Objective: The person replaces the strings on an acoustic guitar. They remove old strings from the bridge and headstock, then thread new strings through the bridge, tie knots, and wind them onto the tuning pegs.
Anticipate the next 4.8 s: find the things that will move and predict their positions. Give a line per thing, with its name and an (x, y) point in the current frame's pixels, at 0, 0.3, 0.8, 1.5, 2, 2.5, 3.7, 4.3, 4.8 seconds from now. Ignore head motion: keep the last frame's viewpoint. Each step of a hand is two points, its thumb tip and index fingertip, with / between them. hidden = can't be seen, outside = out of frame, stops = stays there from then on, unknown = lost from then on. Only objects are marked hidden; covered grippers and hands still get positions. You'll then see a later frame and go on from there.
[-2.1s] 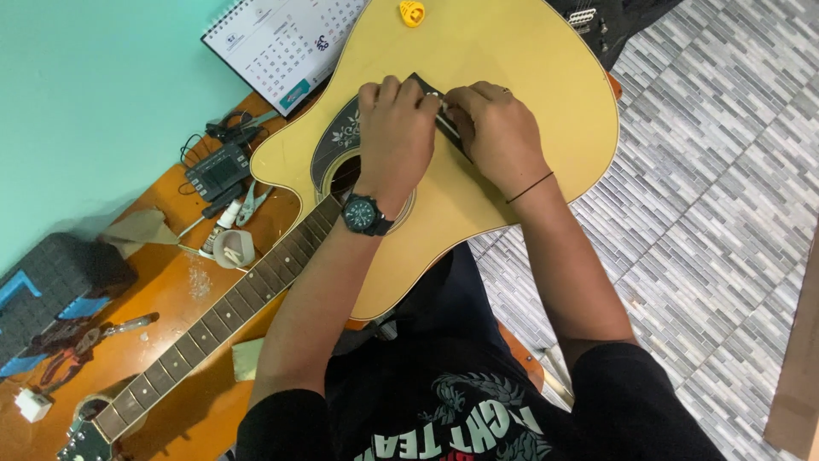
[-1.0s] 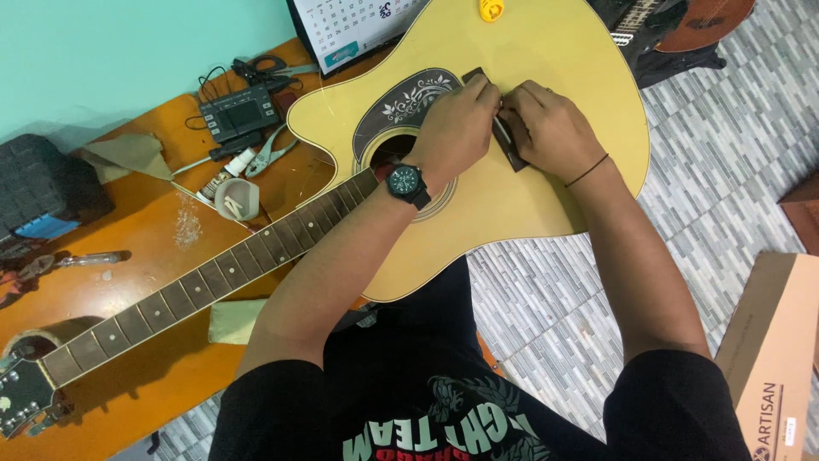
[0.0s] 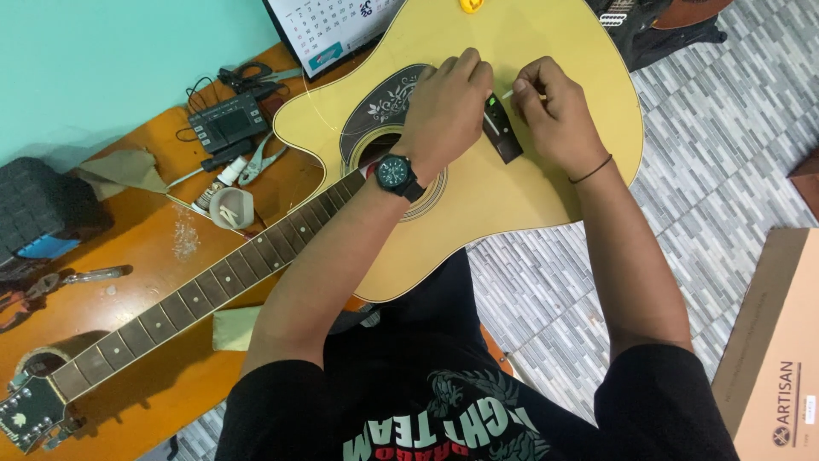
white bridge pin: (509, 93) (514, 88) (274, 127) hidden hidden hidden hidden hidden hidden
thin guitar string with green tag: (493, 101) (484, 93) outside outside (95, 237) (74, 219) (35, 224) (86, 229) (44, 253)
left hand: (474, 93)/(479, 91) (471, 81)/(467, 86) outside outside (66, 254)/(77, 252) (42, 241)/(63, 242) outside/(23, 283) (86, 234)/(88, 223) (35, 277)/(69, 281)
right hand: (521, 83)/(522, 93) (528, 78)/(526, 90) (272, 119)/(288, 121) (229, 204)/(238, 195) (121, 238)/(93, 206) (171, 224)/(134, 193) (86, 198)/(82, 192) (102, 236)/(124, 232) (31, 182)/(8, 194)

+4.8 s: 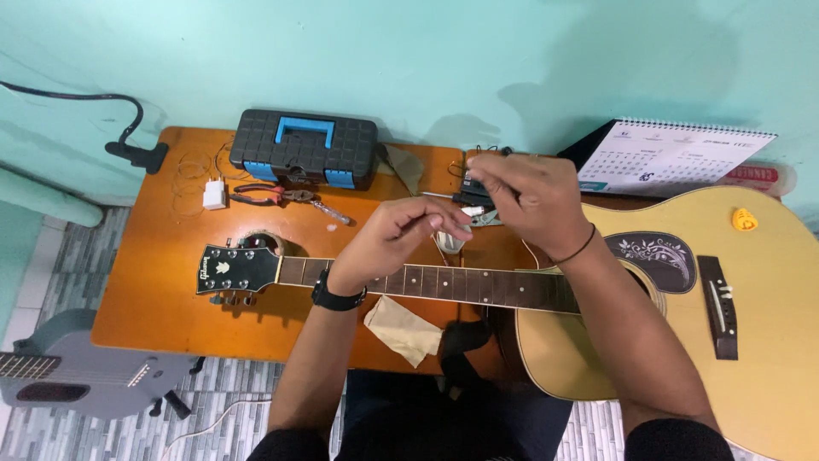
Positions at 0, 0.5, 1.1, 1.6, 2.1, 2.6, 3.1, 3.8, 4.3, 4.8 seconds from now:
thin guitar string with green tag: (450, 205) (413, 208) (449, 239) (455, 239) (459, 257) (464, 285) (486, 297) (470, 291) (484, 315) (484, 307)
left hand: (441, 215)/(456, 231) (392, 203)/(405, 211) (449, 255)/(451, 259) (424, 261)/(436, 276) (450, 265)/(465, 271) (464, 293)/(467, 295) (468, 307)/(481, 332) (472, 296)/(480, 300) (484, 327)/(477, 345) (483, 311)/(492, 327)
right hand: (477, 165)/(464, 163) (460, 207)/(452, 198) (480, 251)/(464, 242) (492, 221)/(481, 218) (478, 275)/(470, 266) (490, 288)/(474, 290) (505, 270)/(496, 267) (480, 309)/(475, 313) (507, 311)/(485, 309) (490, 302)/(484, 303)

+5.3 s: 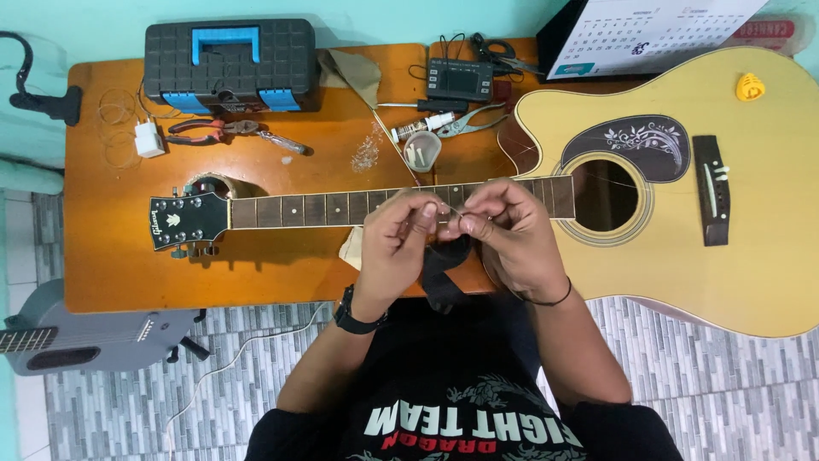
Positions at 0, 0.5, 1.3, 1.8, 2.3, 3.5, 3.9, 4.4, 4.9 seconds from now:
thin guitar string with green tag: (449, 215) (456, 206) (440, 200) (440, 201) (438, 213) (442, 229) (443, 221) (449, 219) (468, 214)
left hand: (430, 203)/(446, 209) (419, 198)/(439, 201) (394, 190)/(412, 196) (368, 187)/(384, 193) (395, 197)/(415, 199) (411, 217)/(420, 235) (410, 219)/(423, 232) (427, 214)/(444, 227) (441, 211)/(456, 219)
right hand: (455, 219)/(466, 202) (500, 199)/(510, 189) (480, 209)/(469, 204) (513, 211)/(502, 212) (496, 227)/(483, 198) (469, 246)/(474, 254) (488, 210)/(490, 188) (483, 215)/(462, 199) (485, 232)/(518, 147)

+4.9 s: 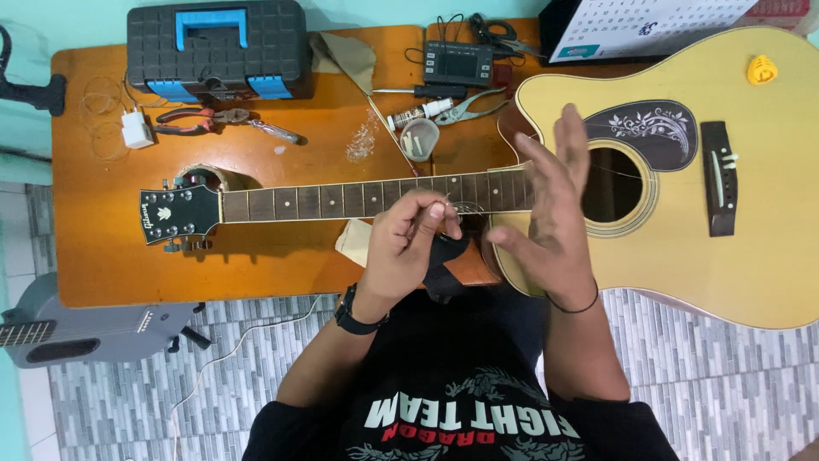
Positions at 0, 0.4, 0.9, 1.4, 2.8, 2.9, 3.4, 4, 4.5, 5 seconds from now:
thin guitar string with green tag: (466, 209) (458, 196) (457, 202) (456, 206) (456, 247) (450, 260) (446, 233) (443, 221) (444, 221) (438, 232)
left hand: (437, 205)/(453, 213) (434, 195)/(446, 203) (438, 200)/(453, 206) (428, 197)/(447, 197) (447, 259)/(435, 241) (415, 230)/(437, 230) (454, 228)/(454, 220) (430, 224)/(428, 231) (448, 223)/(447, 225) (439, 233)/(443, 192)
right hand: (482, 229)/(517, 139) (505, 251)/(513, 237) (468, 207)/(464, 186) (472, 219)/(463, 194) (472, 238)/(469, 236) (472, 257)/(472, 261) (466, 232)/(451, 239) (462, 211)/(455, 204) (455, 222)/(449, 220) (444, 228)/(432, 222)

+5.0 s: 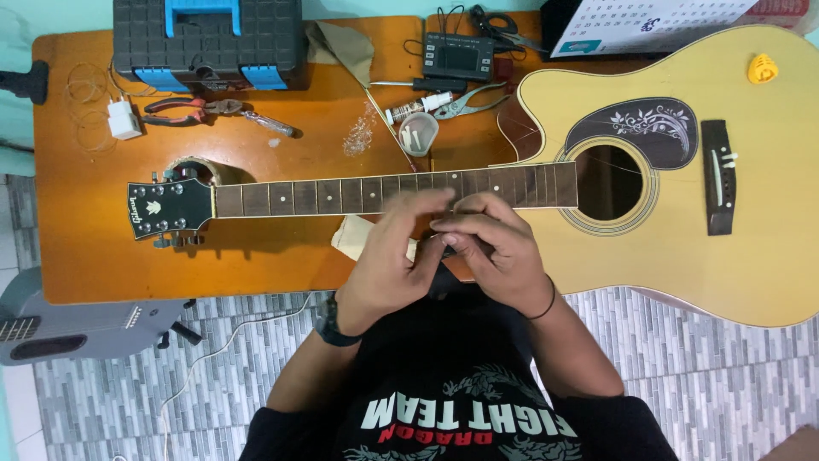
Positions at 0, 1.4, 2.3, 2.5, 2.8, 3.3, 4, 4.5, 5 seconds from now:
thin guitar string with green tag: (443, 230) (468, 210) (472, 219) (468, 220) (460, 221) (466, 208) (468, 207) (451, 194) (464, 201)
left hand: (443, 231)/(449, 190) (455, 230)/(461, 206) (452, 222)/(477, 201) (452, 220)/(473, 194) (446, 216)/(467, 194) (451, 206)/(467, 189) (444, 203)/(460, 187) (424, 196)/(426, 184) (449, 207)/(451, 201)
right hand: (449, 226)/(437, 220) (477, 206)/(472, 200) (469, 251)/(485, 228) (467, 243)/(472, 225) (462, 235)/(465, 227) (519, 207)/(520, 202) (491, 206)/(487, 208) (512, 248)/(541, 195) (474, 214)/(485, 187)

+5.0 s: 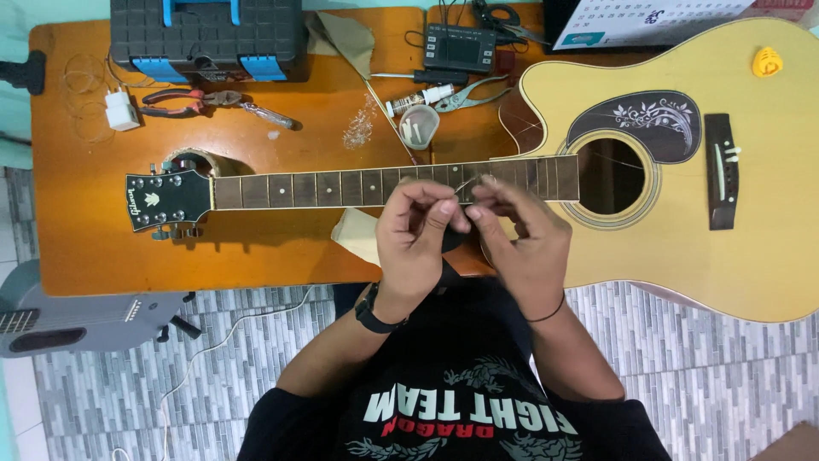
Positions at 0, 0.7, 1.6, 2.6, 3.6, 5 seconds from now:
left hand: (448, 199)/(450, 193) (447, 196)/(449, 191) (457, 189)/(467, 193) (453, 177)/(465, 181) (453, 178)/(468, 180) (456, 179)/(473, 177)
right hand: (473, 207)/(485, 179) (478, 211)/(477, 195) (477, 207)/(469, 208) (484, 206)/(469, 198) (460, 215)/(460, 210) (489, 197)/(491, 191)

